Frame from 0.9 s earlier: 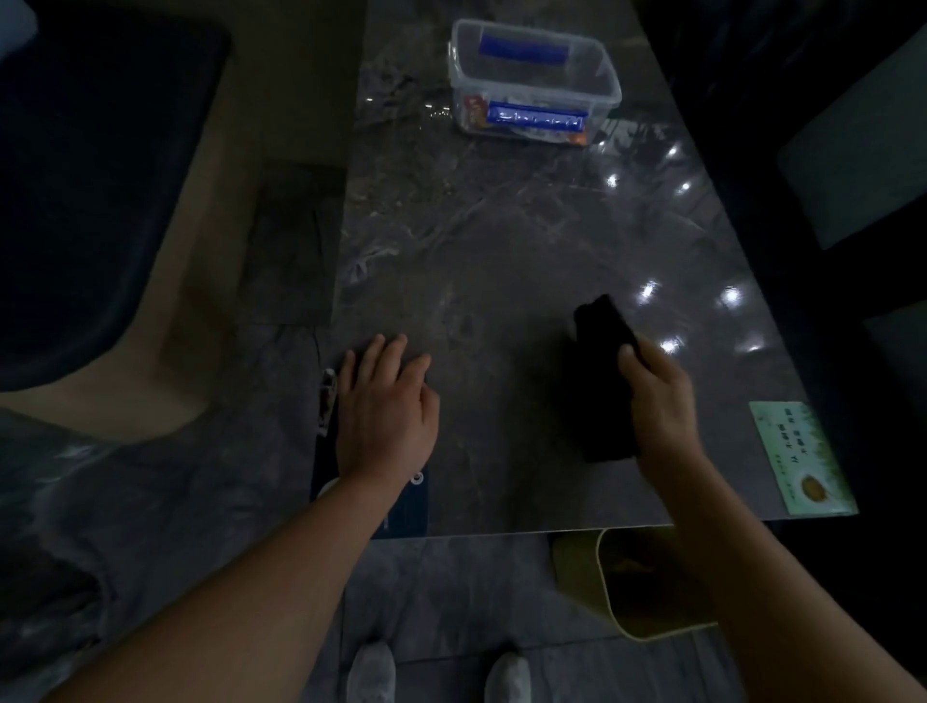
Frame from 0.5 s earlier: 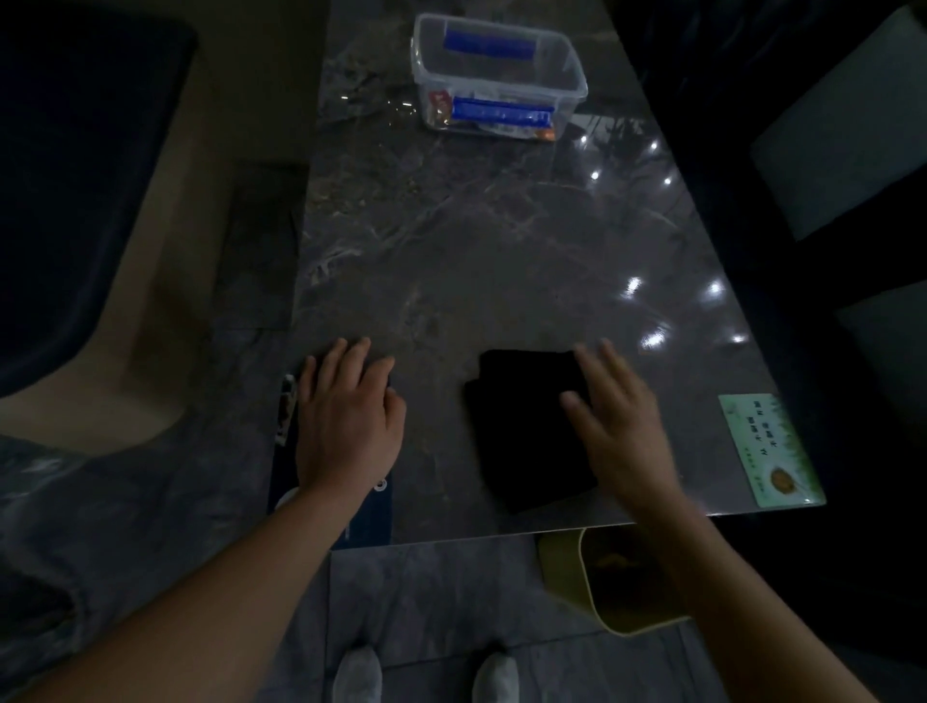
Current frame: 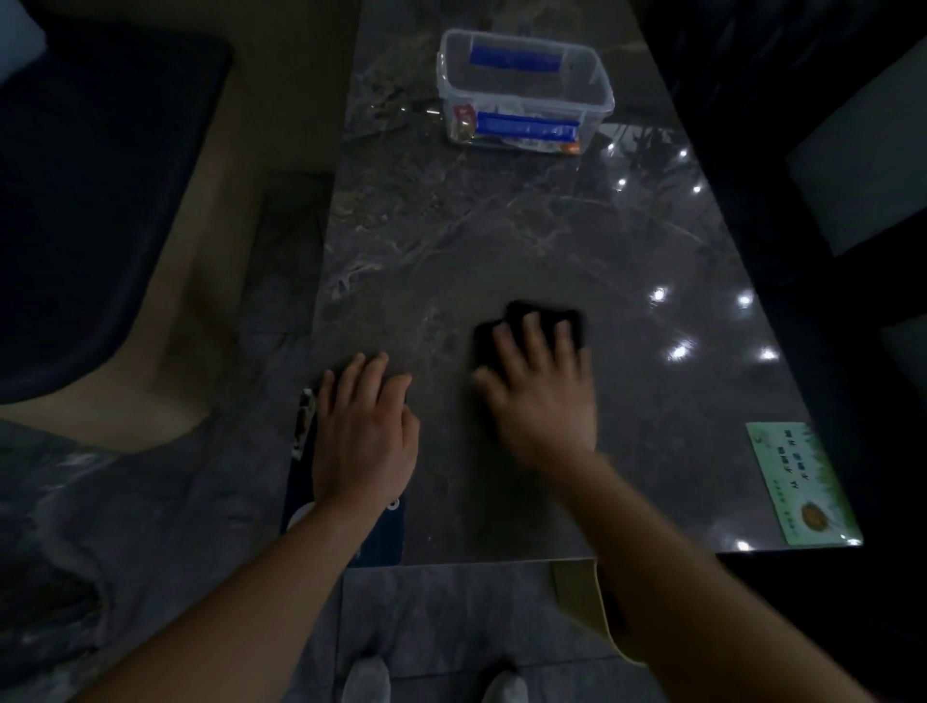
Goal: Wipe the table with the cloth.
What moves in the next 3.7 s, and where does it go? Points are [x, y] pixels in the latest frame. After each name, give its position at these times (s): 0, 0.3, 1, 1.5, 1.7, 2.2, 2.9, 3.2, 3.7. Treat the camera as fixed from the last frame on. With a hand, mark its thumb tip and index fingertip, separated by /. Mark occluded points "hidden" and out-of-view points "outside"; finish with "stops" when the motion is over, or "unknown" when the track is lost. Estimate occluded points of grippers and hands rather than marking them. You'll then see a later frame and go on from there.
black folded cloth: [532, 362] [579, 354] [606, 420] [603, 308] [661, 236] [664, 238] [697, 257] stops
left hand: [396, 403]/[400, 381] [392, 407]/[398, 381] [536, 355]/[524, 315] [519, 344]/[501, 309] [521, 346]/[500, 311] [515, 343]/[501, 315] [562, 294]/[544, 262] stops
right hand: [485, 372]/[502, 328] [545, 357]/[556, 316] [569, 450]/[574, 395] [587, 339]/[574, 302] [628, 234]/[638, 208] [639, 243]/[642, 220] [666, 265]/[670, 234] stops

